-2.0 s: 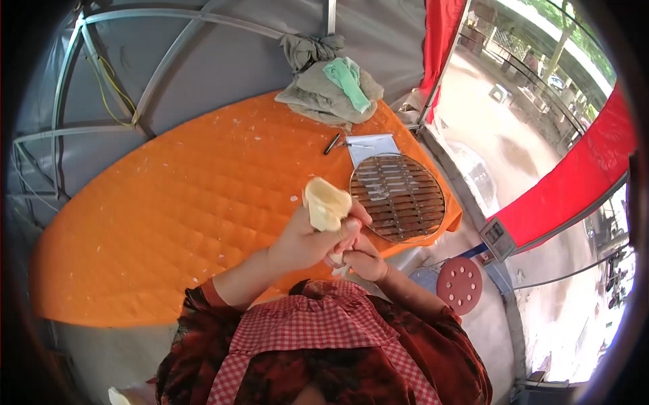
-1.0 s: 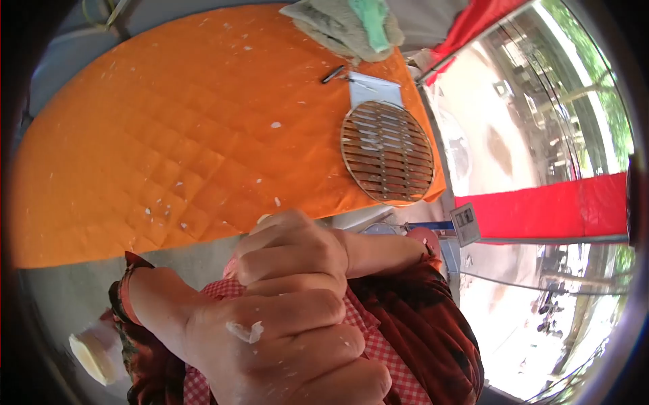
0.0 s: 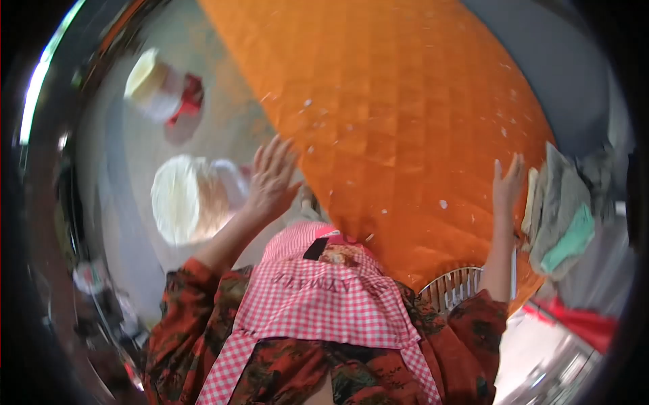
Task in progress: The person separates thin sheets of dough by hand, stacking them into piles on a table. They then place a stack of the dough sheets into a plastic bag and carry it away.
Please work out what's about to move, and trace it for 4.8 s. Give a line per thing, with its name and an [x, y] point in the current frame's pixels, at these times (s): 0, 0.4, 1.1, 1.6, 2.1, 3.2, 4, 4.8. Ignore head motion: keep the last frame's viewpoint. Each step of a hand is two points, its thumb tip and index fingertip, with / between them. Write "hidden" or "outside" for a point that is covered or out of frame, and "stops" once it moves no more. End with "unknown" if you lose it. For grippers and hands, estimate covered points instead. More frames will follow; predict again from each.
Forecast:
clear plastic bag: [232, 184] [232, 184] [232, 184] [232, 184] [232, 184] [232, 184] [222, 230] [218, 222]
left hand: [296, 187]/[294, 154] [288, 208]/[294, 178] [224, 261]/[225, 264] [213, 239]/[215, 242] [173, 228]/[165, 242] [228, 246]/[232, 246] [227, 246]/[229, 246] [211, 237]/[211, 240]
right hand: [493, 162]/[512, 153] [278, 191]/[277, 178] [288, 153]/[283, 120] [197, 118]/[208, 111] [166, 153]/[168, 151] [146, 190]/[149, 189] [182, 235]/[184, 232] [178, 234]/[177, 237]

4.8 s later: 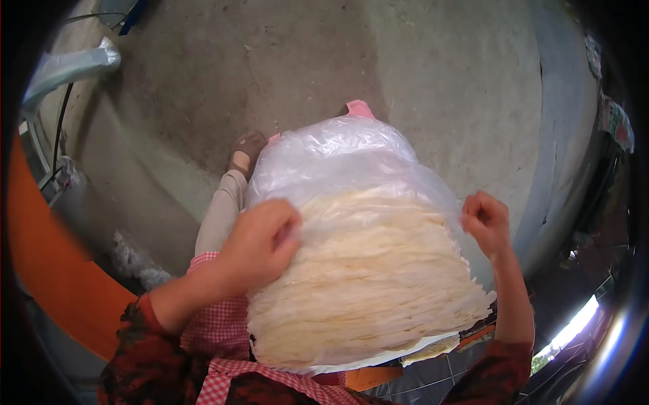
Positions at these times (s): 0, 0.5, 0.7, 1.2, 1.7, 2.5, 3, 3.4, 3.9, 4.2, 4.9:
clear plastic bag: [350, 172] [351, 186] [345, 176] [340, 163] [366, 184] [393, 206] [395, 251] [364, 218] [366, 192] [376, 195] [370, 326]
left hand: [288, 242]/[293, 230] [227, 239]/[225, 226] [254, 266]/[248, 256] [274, 302]/[264, 294] [267, 260]/[281, 237] [360, 294]/[368, 292] [316, 365]/[344, 385] [234, 295]/[237, 293] [220, 294]/[216, 292] [234, 329]/[230, 330] outside
right hand: [463, 218]/[470, 218] [474, 222]/[472, 210] [442, 245]/[443, 234] [409, 288]/[415, 277] [476, 280]/[472, 258] [495, 249]/[496, 249] [505, 306]/[517, 309] [452, 282]/[452, 275] [412, 295]/[413, 290] [349, 337]/[348, 333] outside

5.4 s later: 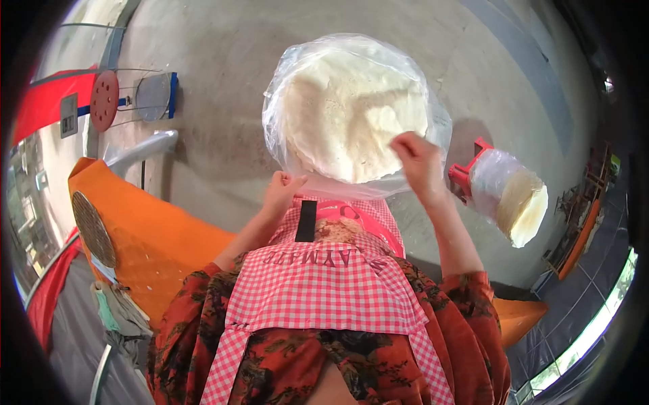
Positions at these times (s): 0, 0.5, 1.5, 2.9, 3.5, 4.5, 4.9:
left hand: [303, 179]/[293, 179] [300, 181]/[301, 183] [285, 117]/[272, 104] [313, 116]/[290, 98] [343, 64]/[342, 38] [343, 63]/[340, 45] [300, 137]/[279, 109]
right hand: [390, 148]/[394, 143] [321, 171]/[304, 162] [398, 121]/[416, 105] [399, 111]/[417, 100] [382, 150]/[412, 148] [370, 153]/[392, 154] [374, 141]/[377, 130]

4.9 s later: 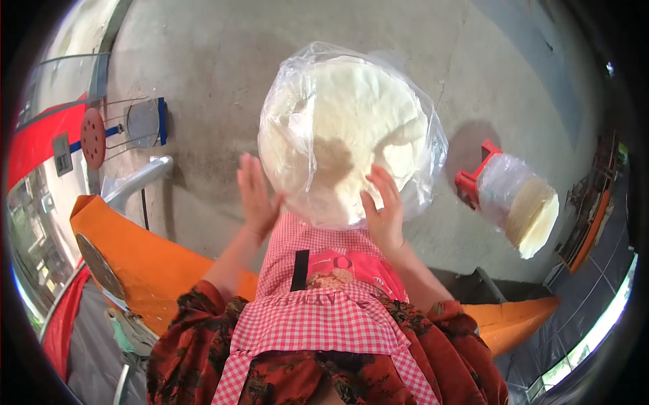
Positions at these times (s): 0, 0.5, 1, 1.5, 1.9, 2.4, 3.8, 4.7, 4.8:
tall stack of round dough sheets: [350, 140] [350, 140] [350, 140] [350, 140] [350, 140] [350, 140] [350, 140] [304, 174] [280, 168]
clear plastic bag: [351, 137] [351, 137] [351, 137] [349, 129] [352, 139] [340, 151] [336, 139] [333, 167] [306, 161]
left hand: [284, 188]/[256, 160] [323, 195]/[294, 162] [314, 200]/[293, 166] [295, 136]/[289, 124] [256, 162]/[257, 165] [325, 253]/[331, 230] [390, 215]/[388, 208] [243, 183]/[267, 174] [221, 181]/[242, 171]
right hand: [365, 192]/[368, 179] [326, 76]/[332, 60] [333, 89]/[334, 68] [411, 177]/[412, 179] [465, 189]/[457, 181] [379, 243]/[373, 232] [339, 184]/[339, 181] [195, 188]/[237, 251] [142, 199]/[180, 264]

